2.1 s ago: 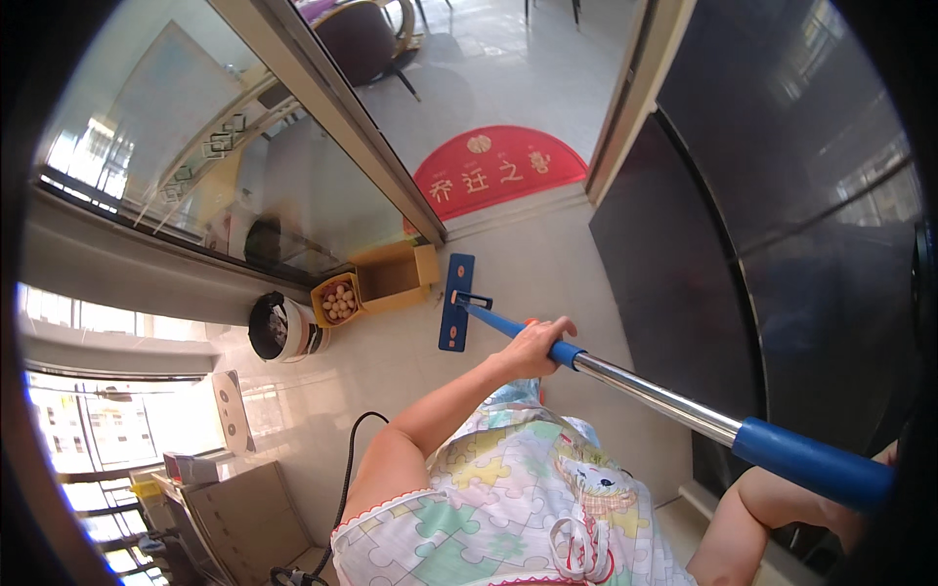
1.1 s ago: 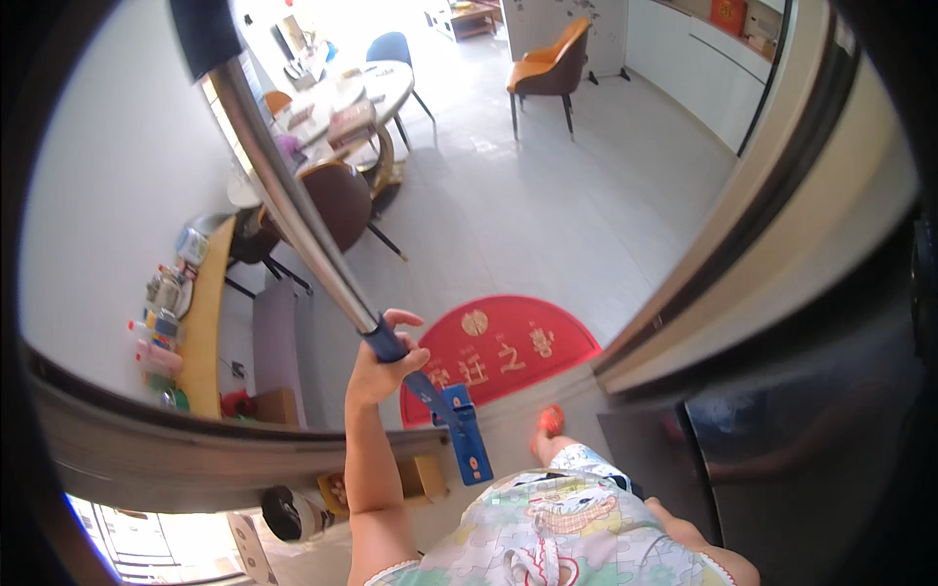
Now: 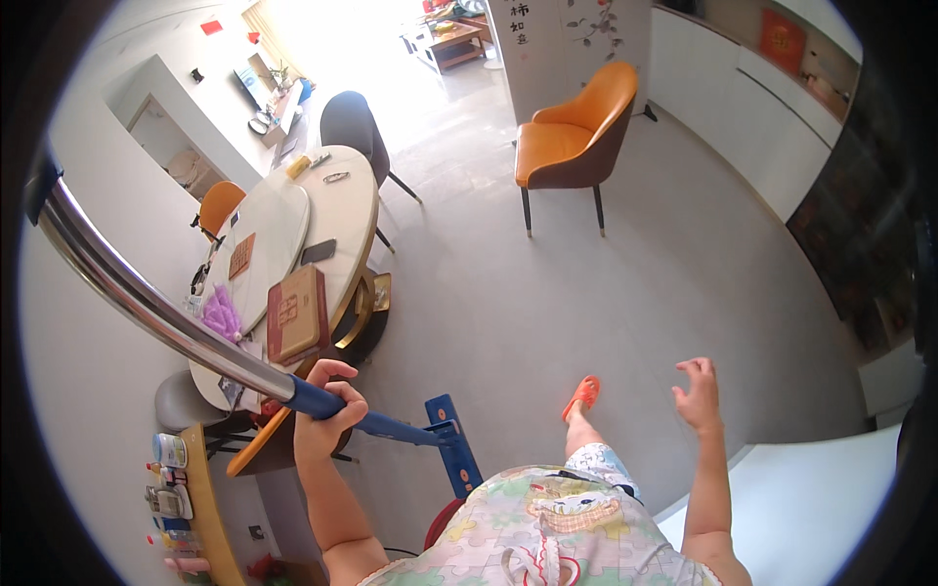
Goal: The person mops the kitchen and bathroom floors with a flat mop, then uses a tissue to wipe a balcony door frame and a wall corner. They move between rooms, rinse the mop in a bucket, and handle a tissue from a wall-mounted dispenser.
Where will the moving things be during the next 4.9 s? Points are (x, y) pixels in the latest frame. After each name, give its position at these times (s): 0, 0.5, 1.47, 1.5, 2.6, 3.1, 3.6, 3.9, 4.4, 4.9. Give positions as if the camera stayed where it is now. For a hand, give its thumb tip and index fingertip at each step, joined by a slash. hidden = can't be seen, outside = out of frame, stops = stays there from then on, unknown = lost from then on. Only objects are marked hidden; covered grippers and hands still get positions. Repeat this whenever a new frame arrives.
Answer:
blue flat mop with steel handle: (303, 396) (381, 186) (507, 108) (511, 110) (602, 238) (562, 210) (565, 194) (562, 167) (502, 74) (504, 15)
orange and brown dining chair: (575, 139) (575, 139) (586, 134) (586, 133) (482, 164) (427, 201) stops
left hand: (366, 405)/(350, 374) (423, 192)/(411, 179) (519, 111)/(507, 111) (525, 113)/(513, 113) (591, 221)/(580, 229) (548, 200)/(542, 210) (559, 177)/(550, 186) (567, 151)/(553, 160) (519, 68)/(504, 74) (525, 15)/(514, 17)
right hand: (687, 379)/(686, 363) (624, 178)/(628, 178) (642, 96)/(631, 98) (642, 97)/(632, 99) (533, 131)/(529, 132) (474, 166)/(465, 168) (461, 47)/(452, 49) (519, 0)/(511, 4) (577, 53)/(576, 56) (567, 21)/(564, 25)

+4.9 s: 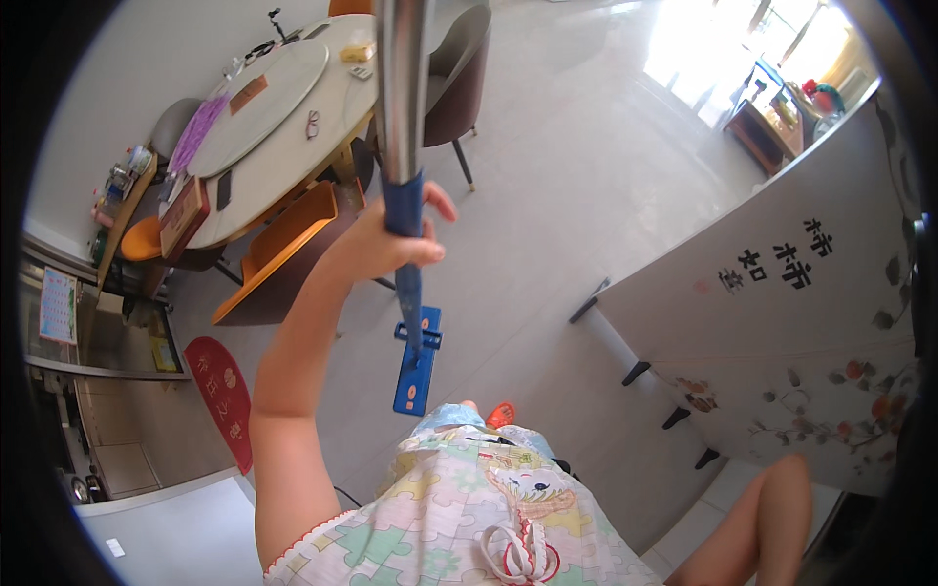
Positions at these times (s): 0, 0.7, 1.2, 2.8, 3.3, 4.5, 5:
blue flat mop with steel handle: (403, 202) outside outside outside outside outside outside
left hand: (439, 257)/(446, 222) (620, 3)/outside outside outside outside outside outside
right hand: (648, 335)/(646, 325) (686, 38)/(676, 31) outside outside (537, 9)/(536, 10) outside unknown

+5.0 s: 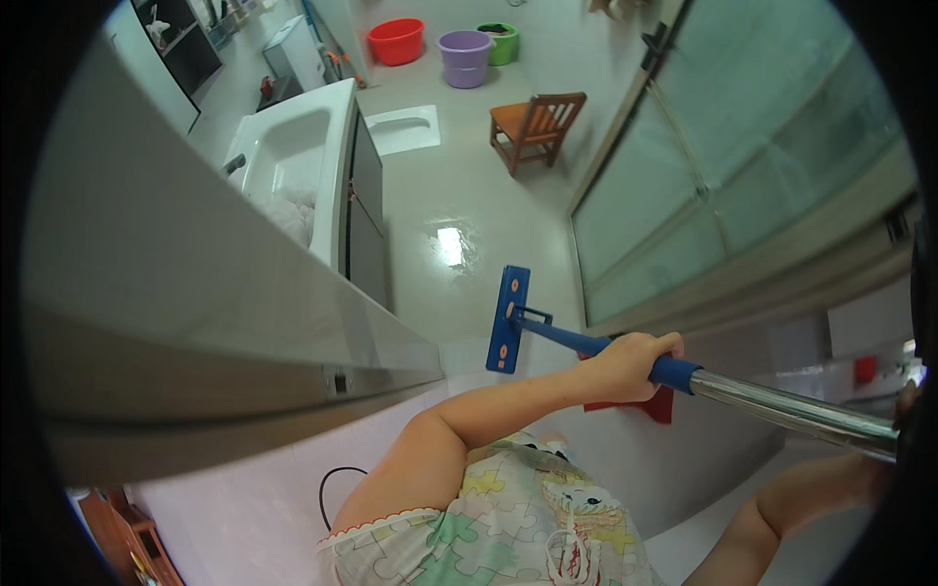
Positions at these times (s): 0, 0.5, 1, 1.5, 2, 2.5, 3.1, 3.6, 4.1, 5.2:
blue flat mop with steel handle: (674, 372) (572, 129) (462, 26) (418, 53) (421, 52) (425, 15) (432, 19) (383, 9) (350, 29) outside
left hand: (655, 385)/(674, 360) (568, 133)/(576, 112) (469, 67)/(474, 56) (431, 75)/(429, 70) (442, 77)/(438, 73) (452, 119)/(439, 110) (443, 133)/(434, 131) (401, 114)/(398, 112) (377, 122)/(372, 122) (423, 68)/(424, 74)

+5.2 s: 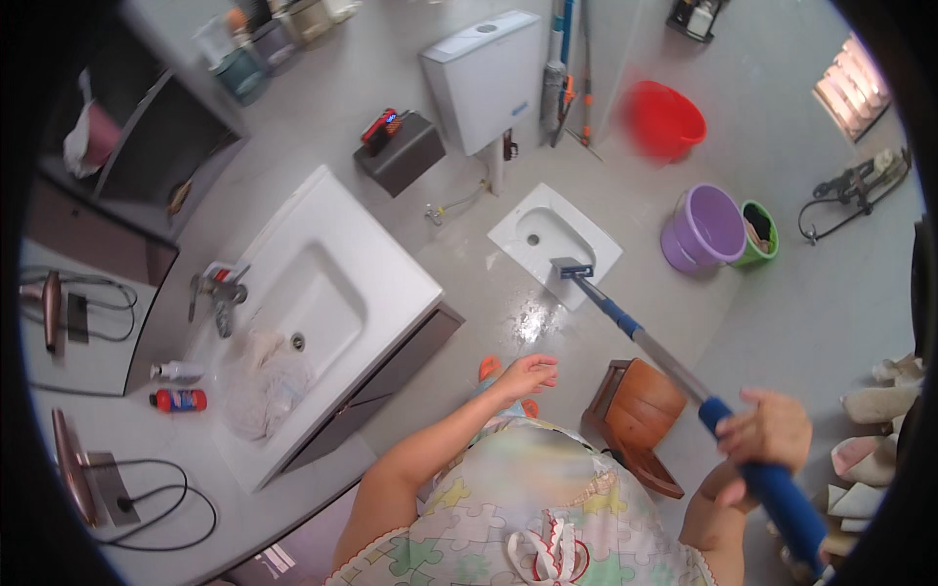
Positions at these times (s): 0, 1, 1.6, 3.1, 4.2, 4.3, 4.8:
blue flat mop with steel handle: (645, 340) (642, 148) (569, 119) (540, 135) (532, 141) (526, 140) (500, 151)
translucent green water ladle: hidden hidden (708, 209) (693, 237) (699, 194) (683, 192) (614, 195)
left hand: (553, 370)/(555, 364) (643, 168)/(632, 154) (586, 121)/(581, 121) (532, 122)/(532, 131) (538, 140)/(526, 141) (537, 142)/(526, 143) (522, 146)/(515, 148)
right hand: (711, 508)/(740, 460) (851, 157)/(862, 144) (730, 274)/(725, 280) (710, 247)/(710, 248) (718, 223)/(723, 224) (703, 222)/(707, 223) (637, 218)/(641, 221)

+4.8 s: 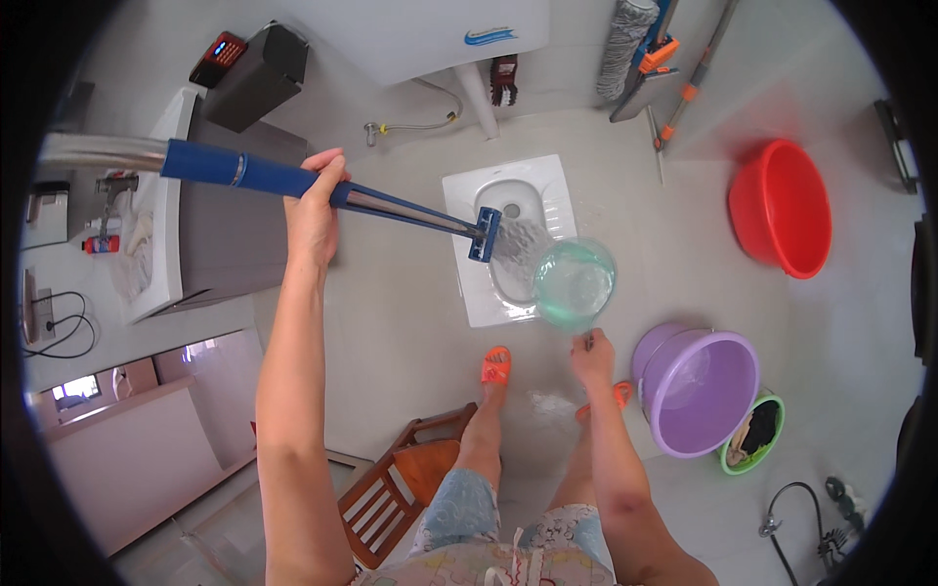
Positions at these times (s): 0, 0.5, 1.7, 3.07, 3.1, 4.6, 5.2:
blue flat mop with steel handle: (264, 174) (256, 176) (259, 285) (254, 291) (247, 290) (282, 288) (381, 269)
translucent green water ladle: (575, 283) (572, 249) (697, 251) (677, 378) (673, 378) (607, 247) (687, 406)
left hand: (340, 159)/(340, 153) (327, 161)/(330, 157) (285, 247)/(294, 242) (276, 235)/(283, 241) (272, 235)/(279, 242) (357, 241)/(337, 229) (498, 253)/(465, 207)
right hand: (580, 339)/(584, 345) (580, 308)/(584, 309) (694, 292)/(694, 288) (662, 408)/(671, 399) (660, 403)/(669, 395) (607, 324)/(613, 313) (684, 419)/(681, 421)

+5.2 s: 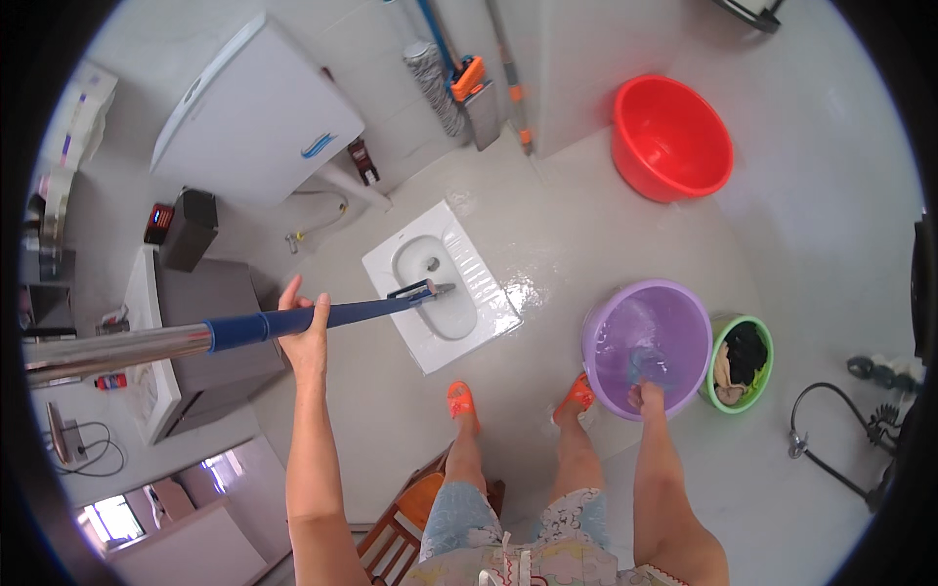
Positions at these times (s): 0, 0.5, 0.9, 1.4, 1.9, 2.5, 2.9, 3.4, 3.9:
blue flat mop with steel handle: (261, 327) (546, 318) (545, 472) (524, 483) (493, 426) (476, 415) (488, 437) (497, 444) (498, 447)
translucent green water ladle: (645, 366) (633, 343) stops
left hand: (324, 297)/(298, 278) (512, 317)/(484, 278) (544, 458)/(544, 421) (521, 440)/(523, 444) (495, 380)/(492, 387) (479, 373)/(477, 380) (494, 402)/(489, 409) (500, 412)/(496, 418) (507, 416)/(501, 422)
right hand: (637, 379)/(637, 382) (564, 525)/(579, 484) (555, 534)/(578, 522) (519, 525)/(535, 529) (559, 581)/(579, 573) outside (538, 572)/(560, 563) stops

